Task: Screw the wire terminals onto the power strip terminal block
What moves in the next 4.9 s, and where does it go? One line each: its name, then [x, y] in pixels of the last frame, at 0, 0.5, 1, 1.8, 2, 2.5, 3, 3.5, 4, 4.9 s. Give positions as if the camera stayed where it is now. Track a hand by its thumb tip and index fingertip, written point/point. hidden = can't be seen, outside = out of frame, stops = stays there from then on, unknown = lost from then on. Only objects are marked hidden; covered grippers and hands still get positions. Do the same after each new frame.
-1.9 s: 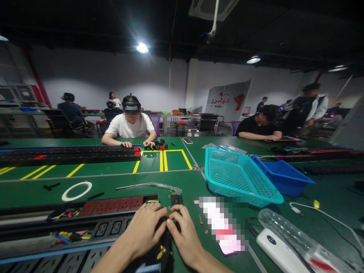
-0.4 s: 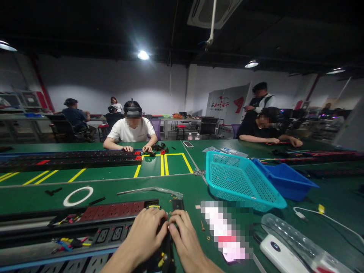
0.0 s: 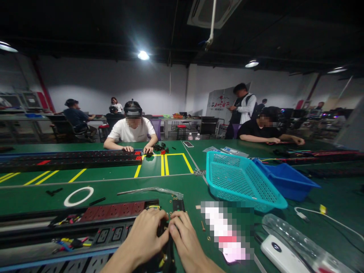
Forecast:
left hand: [165, 228]/[167, 225] [166, 225]/[167, 224] [165, 227]/[167, 224] [167, 229]/[168, 224] [165, 235]/[168, 221] [161, 244]/[170, 218] [164, 246]/[168, 216] [166, 248]/[168, 223] [166, 249]/[168, 224] [166, 251]/[171, 220]

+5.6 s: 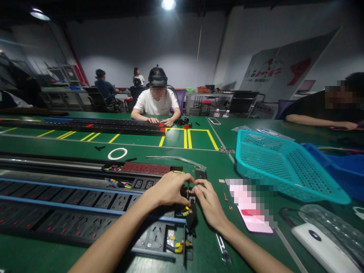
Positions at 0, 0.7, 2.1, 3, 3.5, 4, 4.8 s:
silver combination wrench: [221, 244] [221, 244] [220, 239] [206, 192] [205, 186] [202, 189] [202, 185]
left hand: [189, 204]/[194, 183] [189, 205]/[194, 183] [189, 203]/[190, 190] stops
right hand: [194, 188]/[191, 193] [199, 186]/[192, 194] [212, 212]/[209, 206] [205, 190]/[203, 195] [198, 186]/[195, 188] stops

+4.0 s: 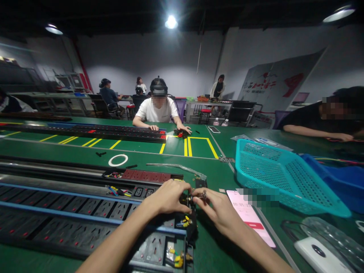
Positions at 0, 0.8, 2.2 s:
silver combination wrench: [202, 198] [203, 194] [205, 186]
right hand: [196, 197]/[192, 200] [197, 195]/[195, 199] [198, 185]/[198, 190]

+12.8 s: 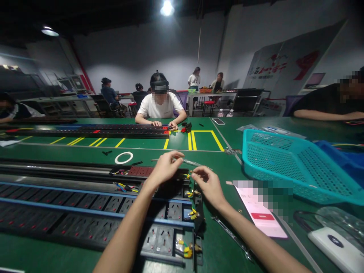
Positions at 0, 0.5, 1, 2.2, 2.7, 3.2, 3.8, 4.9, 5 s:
left hand: [185, 158]/[186, 157] [194, 177]/[196, 175] [186, 168]/[187, 169] [185, 172]/[188, 172] [188, 174]/[189, 175] [184, 172]/[185, 172] [186, 173]/[185, 173] [189, 173]/[190, 171] [189, 173]/[190, 171]
right hand: [192, 173]/[193, 173] [194, 175]/[192, 175] [198, 177]/[192, 177] [195, 179]/[185, 176] [198, 178]/[192, 178] [197, 179]/[187, 177] [197, 180]/[190, 179] [197, 180]/[194, 186] [197, 181]/[194, 186]

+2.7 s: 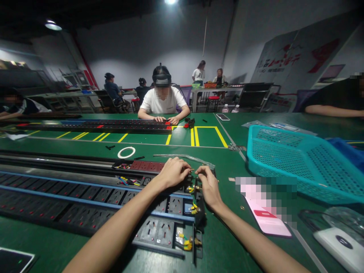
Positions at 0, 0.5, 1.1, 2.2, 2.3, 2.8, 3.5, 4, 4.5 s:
right hand: [200, 173]/[194, 173] [199, 175]/[189, 173] [199, 175]/[192, 175] [199, 176]/[196, 181] [198, 176]/[195, 181] [207, 168]/[201, 171] [225, 171]/[217, 170] [210, 171]/[205, 172] [200, 177]/[198, 178]

